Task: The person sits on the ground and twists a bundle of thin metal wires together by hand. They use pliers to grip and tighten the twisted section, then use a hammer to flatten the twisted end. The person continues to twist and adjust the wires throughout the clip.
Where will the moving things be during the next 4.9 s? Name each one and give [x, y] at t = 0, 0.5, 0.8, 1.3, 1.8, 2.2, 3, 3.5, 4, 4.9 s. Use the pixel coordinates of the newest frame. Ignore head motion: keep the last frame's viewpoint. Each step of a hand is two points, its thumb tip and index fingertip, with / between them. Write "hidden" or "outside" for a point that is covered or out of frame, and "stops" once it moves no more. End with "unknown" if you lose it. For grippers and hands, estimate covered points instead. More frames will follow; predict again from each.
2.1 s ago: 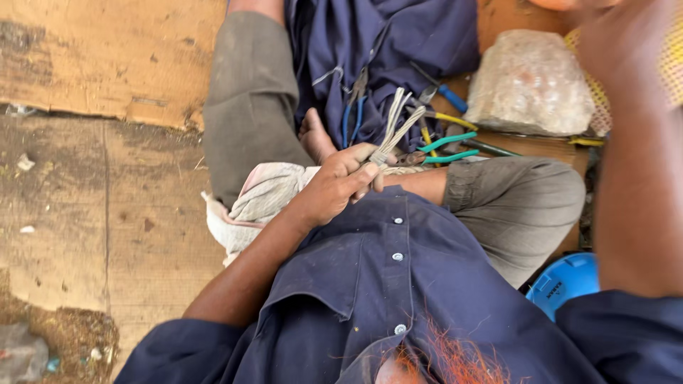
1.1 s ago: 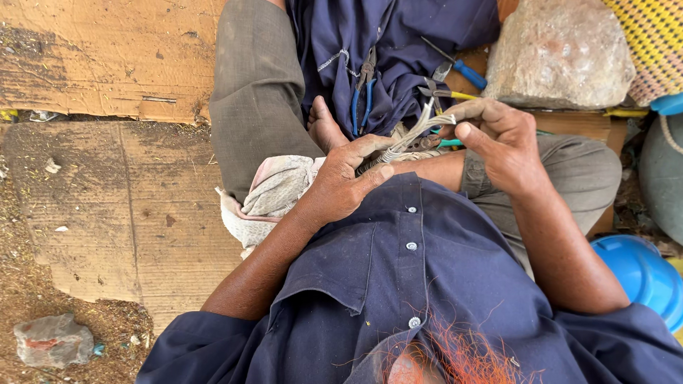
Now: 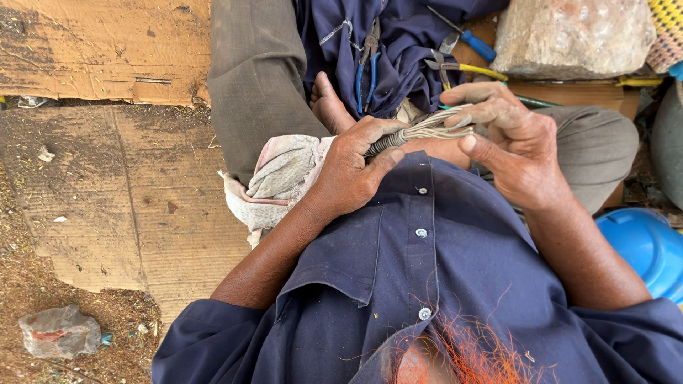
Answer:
bundle of grey wires with a coiled wrap: [408, 133] [407, 134] [407, 138] [413, 140] [415, 138] [417, 140] [422, 155] [417, 162] [418, 167] [411, 161]
left hand: [401, 156]/[404, 125] [403, 155]/[403, 125] [406, 158]/[403, 130] [411, 153]/[426, 159] [408, 151]/[420, 163] [408, 153]/[420, 166] [415, 165]/[420, 181] [408, 169]/[413, 184] [406, 174]/[410, 190] [398, 165]/[406, 180]
right hand: [456, 140]/[454, 123] [459, 141]/[459, 124] [457, 132]/[454, 124] [445, 129]/[448, 128] [453, 123]/[452, 120] [456, 124]/[458, 116] [464, 141]/[473, 133] [461, 155]/[467, 148] [460, 163]/[464, 157] [455, 165]/[461, 159]

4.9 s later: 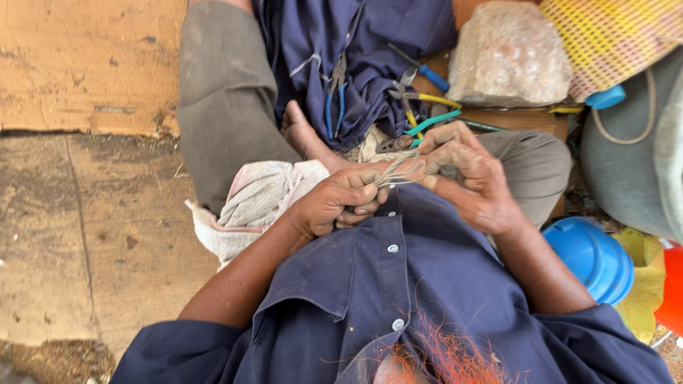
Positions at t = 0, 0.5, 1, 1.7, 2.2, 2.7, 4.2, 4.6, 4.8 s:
bundle of grey wires with a coiled wrap: [384, 178] [374, 170] [370, 166] [368, 163] [376, 179] [391, 164] [380, 149] [374, 121] [371, 135]
crimped grey wire strand: hidden hidden hidden hidden hidden hidden [392, 131] [395, 134] [413, 132]
left hand: [372, 183]/[380, 196] [372, 182]/[377, 177] [358, 173]/[362, 184] [365, 177]/[366, 173] [367, 192]/[369, 181] [382, 178]/[381, 189] [365, 164]/[361, 153] [361, 135]/[358, 127] [359, 153]/[362, 142]
right hand: [423, 181]/[428, 174] [411, 170]/[408, 156] [398, 141]/[400, 134] [395, 149]/[399, 143] [379, 137]/[379, 143] [398, 163]/[390, 151] [401, 136]/[403, 140] [406, 158]/[408, 166] [436, 143]/[440, 141]

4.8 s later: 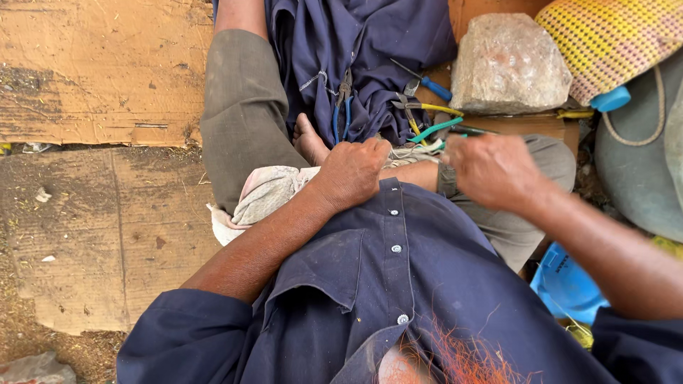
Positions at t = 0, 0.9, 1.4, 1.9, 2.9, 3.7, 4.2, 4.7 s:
bundle of grey wires with a coiled wrap: [386, 153] [384, 145] [376, 157] [367, 156] [370, 150] [371, 136] [342, 126] [342, 151]
crimped grey wire strand: [427, 149] [398, 153] [389, 165] [401, 145] [405, 131] [402, 137] [387, 131] [417, 13]
left hand: [375, 170]/[378, 159] [384, 154]/[386, 158] [374, 165]/[375, 174] [364, 184]/[364, 171] [365, 170]/[364, 160] [356, 149]/[351, 142] [334, 142]/[326, 141] [322, 154]/[323, 145]
right hand: [449, 159]/[453, 157] [411, 160]/[411, 157] [406, 172]/[406, 171] [415, 147]/[421, 135] [436, 110]/[440, 113] [438, 129]/[444, 131] [409, 129]/[417, 141] [539, 101]/[532, 113]

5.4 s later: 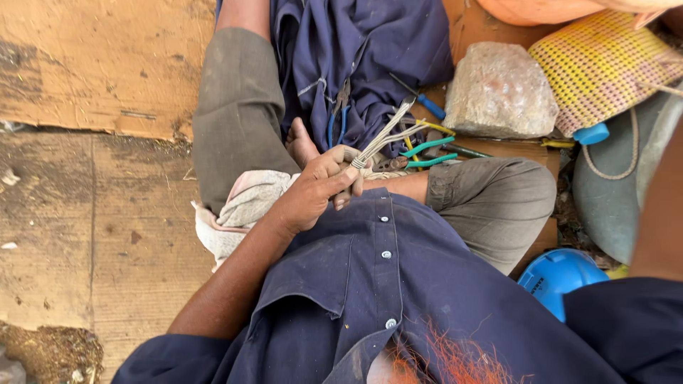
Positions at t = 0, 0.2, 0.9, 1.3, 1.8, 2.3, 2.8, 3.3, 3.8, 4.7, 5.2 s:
bundle of grey wires with a coiled wrap: [366, 155] [361, 155] [378, 170] [378, 170] [375, 170] [380, 172] [381, 179] [384, 182] [388, 182] [379, 173] [373, 173]
left hand: [354, 169]/[367, 166] [353, 170]/[363, 166] [370, 184]/[379, 174] [371, 182]/[379, 176] [373, 186]/[387, 177] [376, 186]/[395, 184] [371, 180]/[393, 192] [370, 183]/[389, 203] [376, 188]/[392, 203] [377, 187]/[378, 193] [375, 184]/[367, 196]
right hand: [522, 35]/[525, 29] [479, 69]/[477, 56] [418, 145]/[419, 144] [418, 145]/[420, 145] [402, 148]/[415, 151] [404, 153]/[406, 148] [415, 145]/[419, 128] [418, 140]/[414, 130] [414, 144]/[414, 134] [430, 150]/[427, 142] [427, 153]/[423, 146]

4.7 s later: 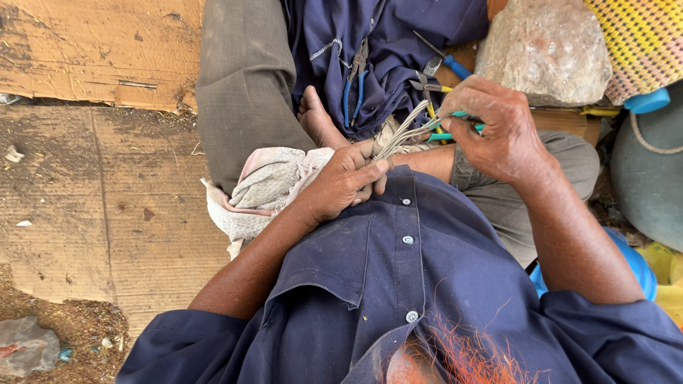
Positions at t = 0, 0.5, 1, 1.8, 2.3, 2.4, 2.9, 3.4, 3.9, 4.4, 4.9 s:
bundle of grey wires with a coiled wrap: [388, 146] [382, 146] [374, 152] [380, 162] [382, 156] [378, 150] [383, 142] [383, 141] [381, 139] [401, 160] [386, 142]
left hand: [387, 163]/[386, 169] [384, 158]/[374, 172] [378, 163]/[372, 166] [376, 175]/[380, 158] [372, 167]/[370, 172] [370, 160]/[364, 172] [380, 150]/[378, 156] [382, 151]/[378, 157] [373, 166]/[373, 156] [390, 170]/[384, 164] [374, 150]/[384, 164]
right hand: [446, 120]/[444, 112] [443, 124]/[439, 116] [437, 128]/[431, 123] [429, 150]/[431, 146] [434, 154]/[423, 152] [433, 155]/[425, 153] [420, 164]/[415, 154] [407, 150]/[403, 146] [423, 139]/[418, 134] [419, 167]/[417, 172] [401, 153]/[401, 146]

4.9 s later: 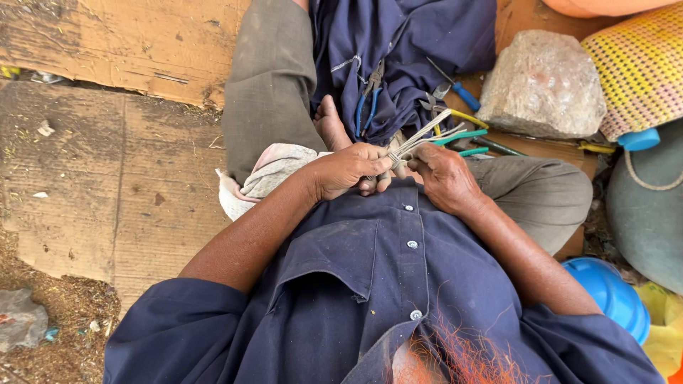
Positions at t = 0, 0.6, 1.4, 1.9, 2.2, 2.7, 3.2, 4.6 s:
bundle of grey wires with a coiled wrap: [398, 155] [407, 155] [403, 130] [424, 152] [444, 136] [444, 140] [423, 175] [385, 113]
crimped grey wire strand: hidden hidden [417, 139] [435, 160] [429, 161] [434, 162] [441, 150] [412, 127]
left hand: [386, 161]/[394, 175] [390, 174]/[390, 159] [394, 145]/[389, 141] [400, 147]/[416, 119] [431, 147]/[433, 144] [428, 147]/[417, 154] [402, 176]/[407, 170] [381, 115]/[374, 134]
right hand: [411, 167]/[411, 161] [428, 159]/[438, 160] [430, 155]/[425, 155] [442, 166]/[447, 176] [448, 168]/[440, 183] [450, 170]/[432, 183] [463, 151]/[467, 144] [439, 152]/[441, 151]

